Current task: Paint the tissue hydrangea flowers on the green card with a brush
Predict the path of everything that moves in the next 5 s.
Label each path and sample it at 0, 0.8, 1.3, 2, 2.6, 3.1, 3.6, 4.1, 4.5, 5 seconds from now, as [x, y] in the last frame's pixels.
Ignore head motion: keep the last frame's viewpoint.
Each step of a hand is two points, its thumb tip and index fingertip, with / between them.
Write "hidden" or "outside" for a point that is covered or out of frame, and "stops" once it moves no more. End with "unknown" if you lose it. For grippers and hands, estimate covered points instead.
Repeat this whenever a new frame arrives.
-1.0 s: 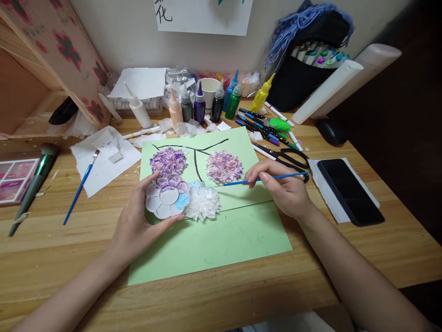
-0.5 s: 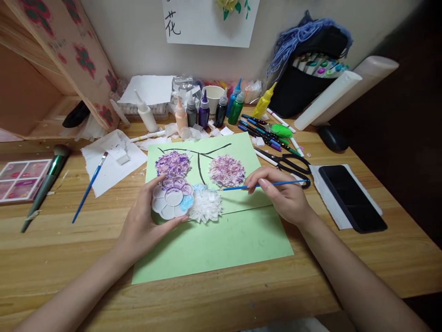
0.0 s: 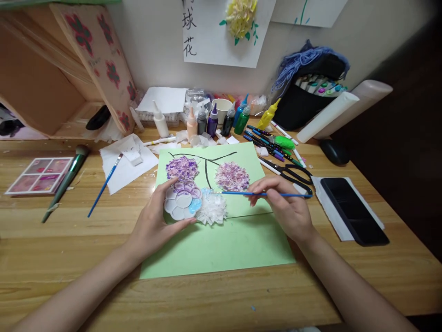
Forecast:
thin blue paintbrush: [262, 194] [246, 210] [278, 186] [268, 194] [270, 193] [272, 196] [278, 194] [274, 194] [276, 196] [276, 198]
right hand: [268, 189]/[256, 193] [247, 209]/[235, 213] [283, 175]/[265, 187] [269, 186]/[254, 198] [270, 187]/[255, 198] [271, 189]/[255, 199] [277, 186]/[260, 198] [274, 186]/[258, 199] [274, 189]/[259, 200] [274, 191]/[258, 203]

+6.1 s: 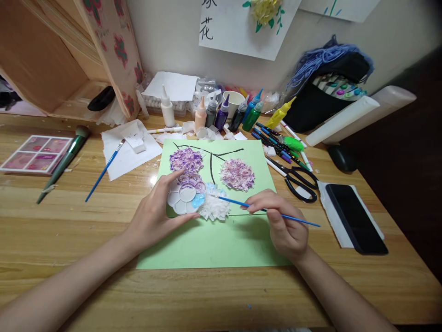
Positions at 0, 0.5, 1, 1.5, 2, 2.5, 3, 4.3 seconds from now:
white flower-shaped paint palette: [186, 194] [184, 190] [181, 187] [170, 178] stops
thin blue paintbrush: [266, 210] [261, 210] [264, 209] [260, 208] [255, 210] [256, 211] [256, 212] [260, 208]
left hand: [196, 212]/[185, 171] [194, 207]/[179, 167] [192, 202]/[174, 165] [184, 190]/[161, 160] stops
right hand: [269, 208]/[249, 212] [264, 210]/[246, 212] [269, 207]/[251, 210] [257, 208]/[246, 209] [253, 209]/[241, 210] [253, 210]/[243, 212] [253, 210]/[242, 214] [259, 206]/[247, 209]

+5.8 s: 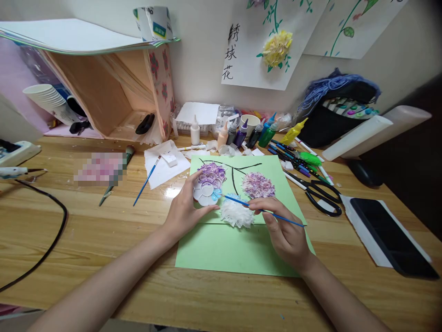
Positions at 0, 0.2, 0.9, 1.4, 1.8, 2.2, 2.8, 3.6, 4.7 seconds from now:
white flower-shaped paint palette: [207, 191] [207, 190] [208, 191] [205, 188] [200, 185] [201, 185] [201, 185] [206, 191] [207, 190]
thin blue paintbrush: [261, 209] [261, 210] [262, 201] [283, 198] [269, 209] [263, 215] [264, 216] [265, 217] [279, 209]
left hand: [217, 206]/[202, 172] [217, 206]/[202, 172] [220, 208]/[205, 172] [216, 202]/[199, 170] [211, 195]/[193, 170] [212, 196]/[194, 170] [213, 197]/[195, 170] [217, 205]/[202, 172] [216, 204]/[202, 172]
right hand: [261, 213]/[249, 209] [261, 212]/[249, 209] [271, 199]/[256, 199] [294, 195]/[273, 198] [272, 209]/[255, 214] [262, 218]/[249, 219] [264, 219]/[250, 219] [265, 222]/[250, 219] [282, 207]/[266, 212]

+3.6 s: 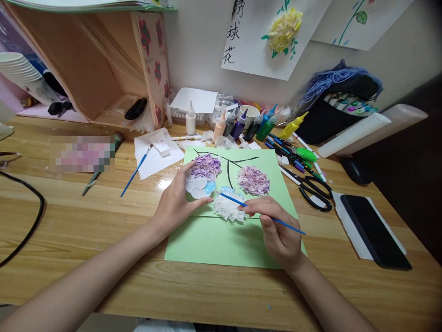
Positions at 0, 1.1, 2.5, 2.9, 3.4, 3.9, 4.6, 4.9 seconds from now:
thin blue paintbrush: [260, 211] [274, 203] [274, 203] [272, 204] [274, 203] [277, 204] stops
right hand: [260, 217]/[244, 213] [278, 201]/[261, 206] [274, 200]/[258, 207] [272, 202]/[257, 208] [275, 202]/[259, 207] [277, 202]/[261, 207] stops

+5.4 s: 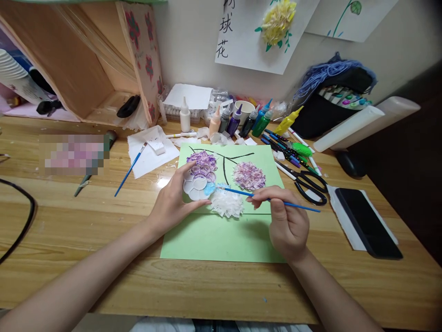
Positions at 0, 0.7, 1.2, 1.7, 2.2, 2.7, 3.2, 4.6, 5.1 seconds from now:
white flower-shaped paint palette: [199, 184] [200, 186] [200, 187] [200, 187] [200, 186] [199, 184] [209, 206] hidden hidden
thin blue paintbrush: [267, 199] [267, 201] [268, 203] [266, 206] [265, 206] [296, 172] [281, 184] hidden hidden
left hand: [209, 201]/[197, 162] [211, 205]/[200, 163] [212, 206]/[201, 164] [212, 207]/[202, 164] [211, 205]/[200, 163] [209, 200]/[194, 162] [217, 233]/[208, 185] unknown
right hand: [273, 199]/[254, 201] [270, 202]/[253, 202] [270, 202]/[252, 203] [268, 208]/[251, 208] [267, 209]/[250, 207] [318, 170]/[299, 172] [299, 175]/[281, 183] unknown

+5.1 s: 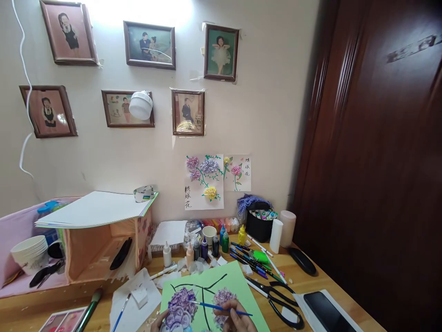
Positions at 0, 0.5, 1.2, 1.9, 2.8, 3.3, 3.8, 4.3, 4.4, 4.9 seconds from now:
white flower-shaped paint palette: hidden outside [160, 316] [177, 331] stops
thin blue paintbrush: hidden [223, 311] outside outside outside outside outside outside stops

